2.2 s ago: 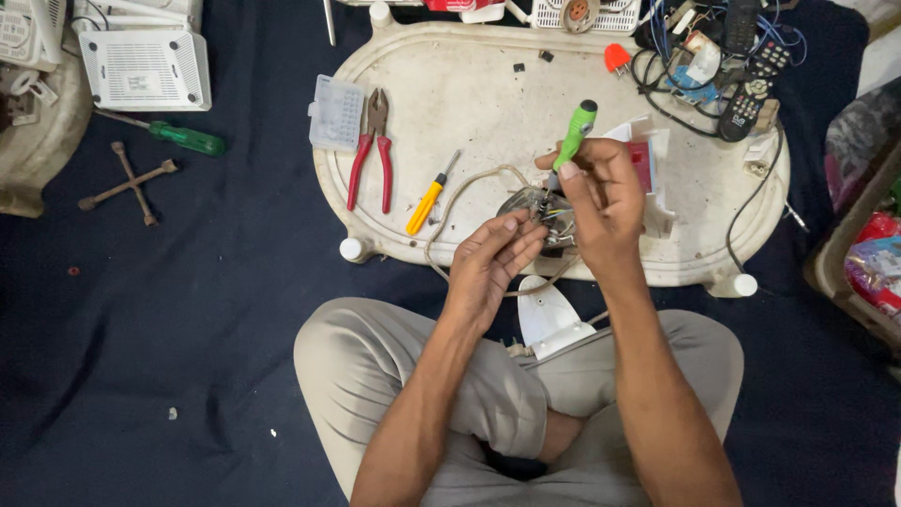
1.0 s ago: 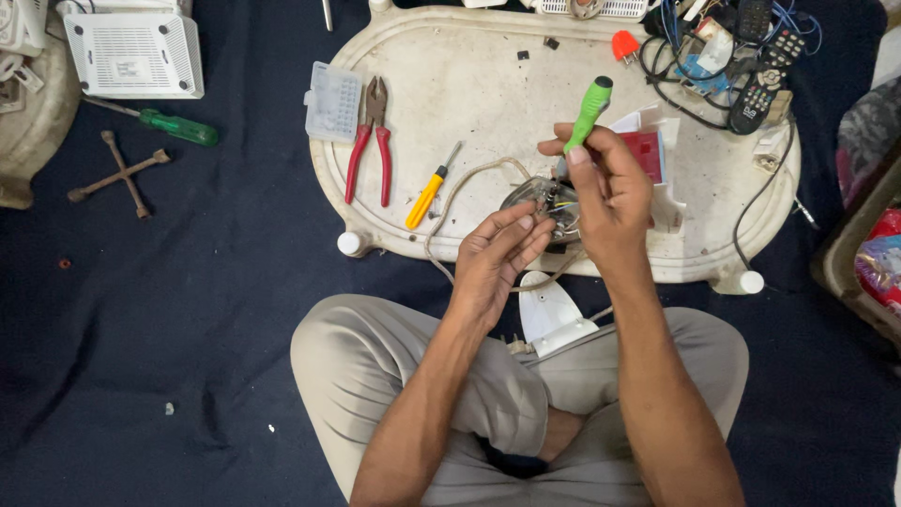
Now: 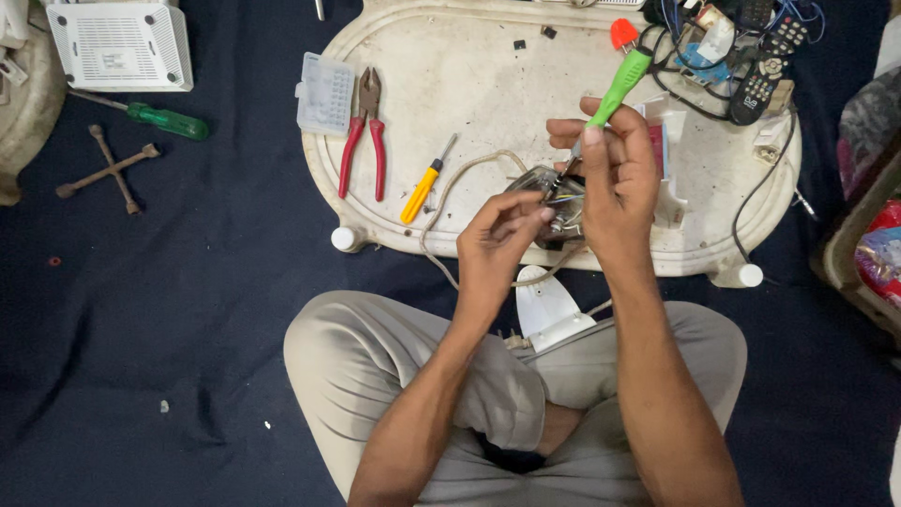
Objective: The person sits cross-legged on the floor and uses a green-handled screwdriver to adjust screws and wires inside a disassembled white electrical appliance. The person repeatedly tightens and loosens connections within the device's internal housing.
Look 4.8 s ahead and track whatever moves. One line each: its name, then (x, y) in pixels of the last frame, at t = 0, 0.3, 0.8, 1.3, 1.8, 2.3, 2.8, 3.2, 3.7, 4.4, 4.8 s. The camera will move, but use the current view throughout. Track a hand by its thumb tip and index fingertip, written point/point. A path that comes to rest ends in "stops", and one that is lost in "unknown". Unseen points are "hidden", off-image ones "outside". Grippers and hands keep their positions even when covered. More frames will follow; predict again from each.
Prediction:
light green-handled screwdriver: (597, 120) (598, 121) (598, 117) (613, 117) (639, 109) (578, 175) (585, 179) (592, 174) (592, 182) (590, 186) (580, 183)
opened iron base with wiring: (555, 204) (554, 206) (559, 207) (561, 213) (570, 214) (561, 227) stops
right hand: (592, 131)/(587, 107) (592, 132)/(587, 112) (587, 124)/(586, 109) (605, 125)/(603, 111) (630, 118)/(613, 111) (559, 210)/(562, 184) (560, 206)/(562, 189) (566, 200)/(560, 187) (562, 199)/(563, 183) (559, 206)/(558, 187) (555, 202)/(559, 179)

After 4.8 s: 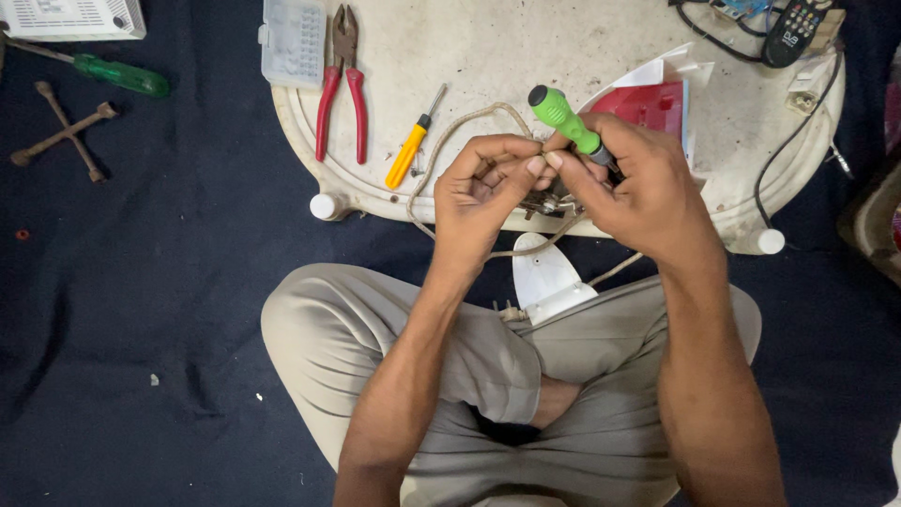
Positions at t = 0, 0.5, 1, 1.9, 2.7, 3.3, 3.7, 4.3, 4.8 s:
light green-handled screwdriver: (584, 139) (580, 138) (580, 134) (591, 133) (588, 148) (594, 152) (598, 155) (597, 151) (596, 159)
left hand: (532, 170)/(529, 148) (528, 169)/(525, 146) (536, 177)/(523, 156) (535, 179)/(530, 155) (548, 195)/(545, 176) (545, 189)/(546, 172) (554, 198)/(548, 178) stops
right hand: (553, 164)/(558, 136) (549, 161)/(551, 135) (551, 165)/(548, 145) (558, 164)/(549, 146) (570, 180)/(564, 162) (573, 181)/(566, 159) (573, 182)/(571, 159) (568, 184)/(561, 166) (570, 187)/(565, 166)

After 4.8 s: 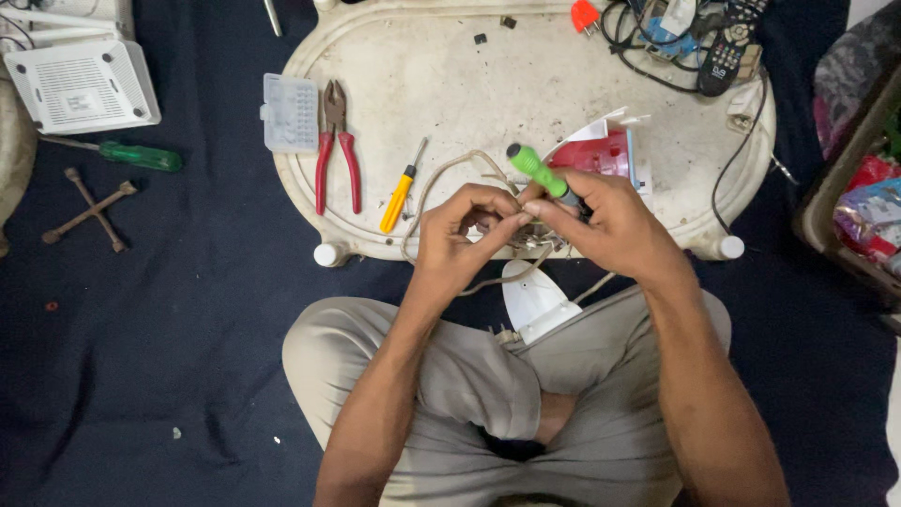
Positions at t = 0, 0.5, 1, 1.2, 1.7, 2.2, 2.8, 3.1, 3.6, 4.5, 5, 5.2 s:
light green-handled screwdriver: (555, 186) (570, 166) (572, 162) (572, 164) (569, 166) (563, 167) (564, 164) (562, 163) (565, 163) (557, 166) (552, 153) (548, 153)
left hand: (519, 221)/(512, 206) (488, 210)/(488, 185) (516, 239)/(506, 215) (521, 235)/(515, 214) (522, 235)/(524, 215) (528, 225)/(525, 206) (528, 227)/(520, 213) (524, 227)/(518, 216) (493, 208)/(497, 183) (464, 178)/(454, 170) (452, 219)/(450, 215) (439, 217)/(441, 215)
right hand: (533, 211)/(529, 194) (541, 190)/(537, 179) (541, 184)/(539, 175) (539, 184)/(538, 175) (539, 186)/(535, 174) (533, 189)/(532, 175) (532, 183)/(529, 171) (531, 183)/(530, 173) (530, 184)/(532, 173) (522, 219)/(520, 172) (528, 197)/(520, 154) (531, 188)/(521, 146)

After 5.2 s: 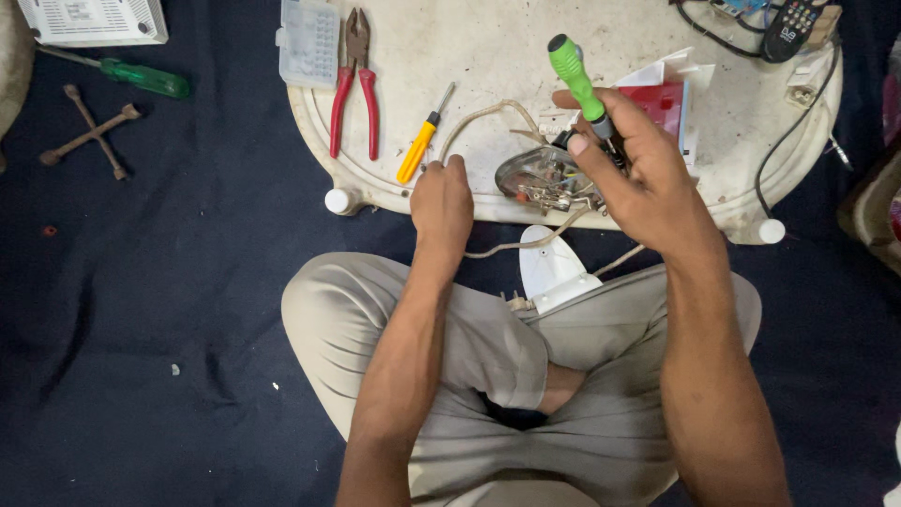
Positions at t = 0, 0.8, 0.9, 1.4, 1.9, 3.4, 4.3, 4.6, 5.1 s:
light green-handled screwdriver: (593, 107) (592, 102) (598, 101) (580, 116) (581, 161) (591, 143) (597, 132) (600, 128) (606, 123)
opened iron base with wiring: (556, 176) (566, 176) (569, 174) (565, 180) (566, 169) (558, 169) (558, 164) stops
left hand: (454, 177)/(455, 175) (558, 199)/(544, 160) (563, 209)/(545, 163) (549, 200)/(549, 174) (537, 178)/(519, 160) (542, 200)/(519, 159) (547, 181)/(545, 155) (541, 189)/(539, 171) (539, 181)/(524, 160)
right hand: (569, 146)/(562, 98) (584, 126)/(569, 87) (589, 124)/(573, 86) (572, 143)/(566, 105) (570, 185)/(584, 146) (576, 168)/(581, 151) (572, 163)/(587, 148) (573, 157)/(592, 141) (578, 154)/(601, 139)

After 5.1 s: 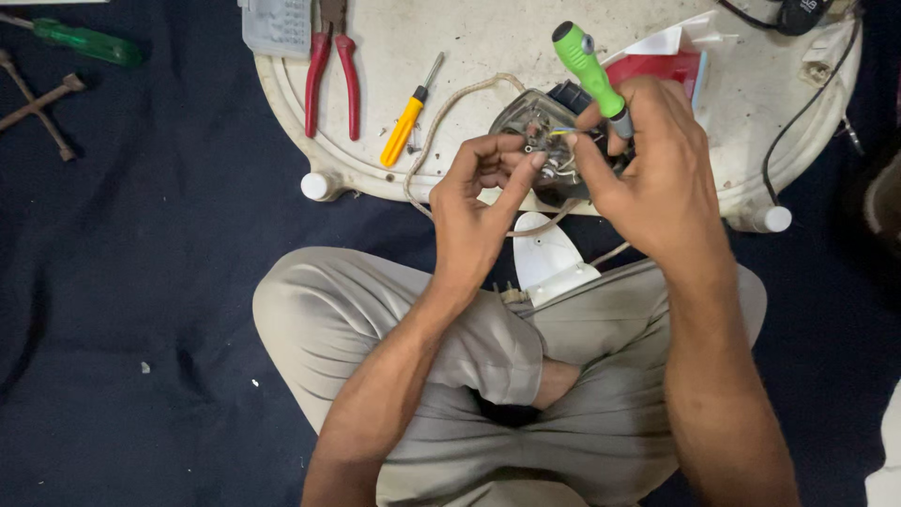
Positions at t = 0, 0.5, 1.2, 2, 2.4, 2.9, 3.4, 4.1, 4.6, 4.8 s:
light green-handled screwdriver: (610, 103) (603, 105) (598, 115) (605, 102) (630, 76) (658, 63) (683, 56) (700, 59) (693, 64) (692, 67)
opened iron base with wiring: (553, 141) (553, 144) (553, 144) (557, 140) (563, 139) (568, 141) (575, 139) (578, 129) (571, 130) (567, 132)
left hand: (534, 166)/(517, 143) (528, 159)/(527, 145) (536, 164)/(533, 154) (534, 147)/(526, 144) (539, 157)/(510, 133) (583, 202)/(581, 156) (565, 170)/(563, 146) (522, 146)/(543, 132) (523, 163)/(540, 145) (586, 189)/(578, 148)
right hand: (578, 137)/(604, 120) (575, 142)/(592, 126) (565, 145)/(582, 134) (574, 127)/(584, 116) (604, 93)/(595, 91) (641, 73)/(595, 79) (673, 68)/(613, 74) (690, 80)/(633, 64) (681, 85)/(629, 68) (675, 86)/(628, 70)

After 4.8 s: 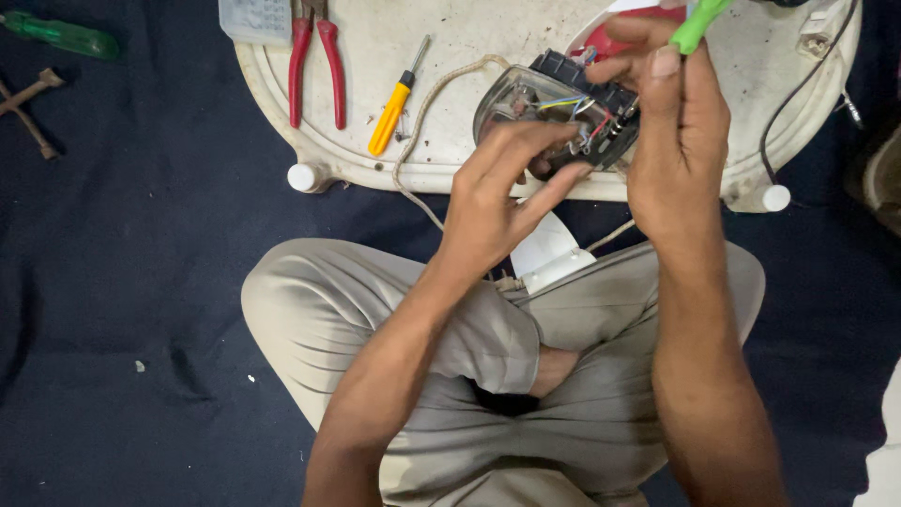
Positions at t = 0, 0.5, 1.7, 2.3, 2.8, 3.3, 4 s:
light green-handled screwdriver: (684, 41) (704, 43) (670, 44) (690, 44) (675, 66) (556, 48) (568, 53)
left hand: (577, 173)/(568, 131) (541, 132)/(537, 111) (531, 128)/(530, 113) (518, 126)/(528, 98) (584, 147)/(577, 112) (543, 119)/(547, 88) (550, 129)/(555, 109)
right hand: (666, 62)/(618, 47) (690, 60)/(633, 46) (654, 62)/(604, 45) (678, 63)/(625, 30) (656, 92)/(619, 35) (609, 94)/(584, 68) (564, 92)/(569, 75)

